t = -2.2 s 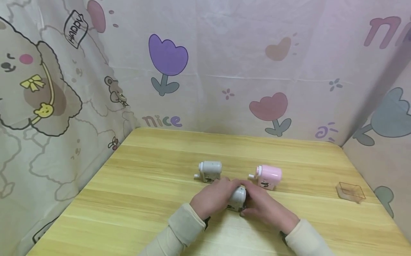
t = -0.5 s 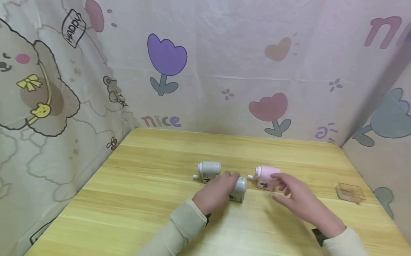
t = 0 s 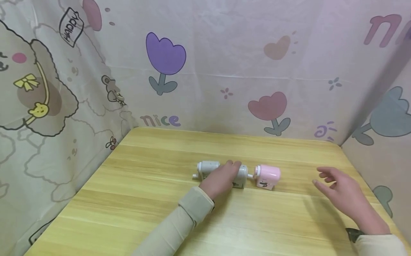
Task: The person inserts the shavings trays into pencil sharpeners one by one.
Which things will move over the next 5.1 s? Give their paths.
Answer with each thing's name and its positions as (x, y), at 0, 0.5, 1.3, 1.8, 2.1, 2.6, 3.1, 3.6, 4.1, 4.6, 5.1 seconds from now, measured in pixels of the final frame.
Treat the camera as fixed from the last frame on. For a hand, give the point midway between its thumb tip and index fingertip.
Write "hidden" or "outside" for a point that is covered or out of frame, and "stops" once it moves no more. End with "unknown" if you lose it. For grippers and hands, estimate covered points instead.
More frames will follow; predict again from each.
clear plastic shavings tray: (349, 193) (349, 193) (340, 191) (324, 188) (305, 188) (289, 199) (275, 203) (270, 205) stops
left hand: (230, 175) (235, 169) (230, 202) (228, 209) (229, 212) (228, 212) (228, 213) (228, 213) (233, 210) (252, 187) (269, 175)
right hand: (314, 177) (336, 181) (346, 192) (325, 189) (305, 190) (290, 201) (277, 206) (273, 208) stops

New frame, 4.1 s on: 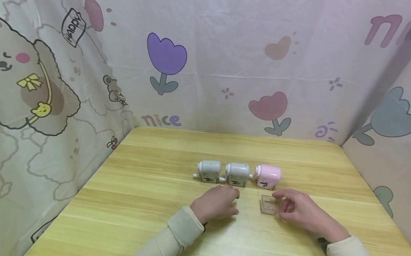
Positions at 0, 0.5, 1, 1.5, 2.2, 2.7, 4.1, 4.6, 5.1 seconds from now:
pink pencil sharpener: (268, 176) (268, 176) (273, 177) (274, 178) (281, 175) (254, 201) (247, 198) stops
left hand: (233, 209) (253, 186) (269, 174) (269, 176) (274, 176) (247, 203) (240, 196) stops

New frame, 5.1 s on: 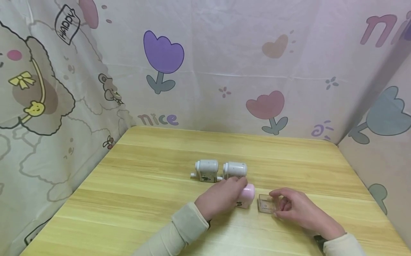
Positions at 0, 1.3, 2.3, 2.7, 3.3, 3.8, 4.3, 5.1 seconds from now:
clear plastic shavings tray: (268, 204) (260, 204) (255, 205) (254, 204) stops
right hand: (269, 207) (262, 205) (258, 206) (255, 204) (253, 203) (252, 205) stops

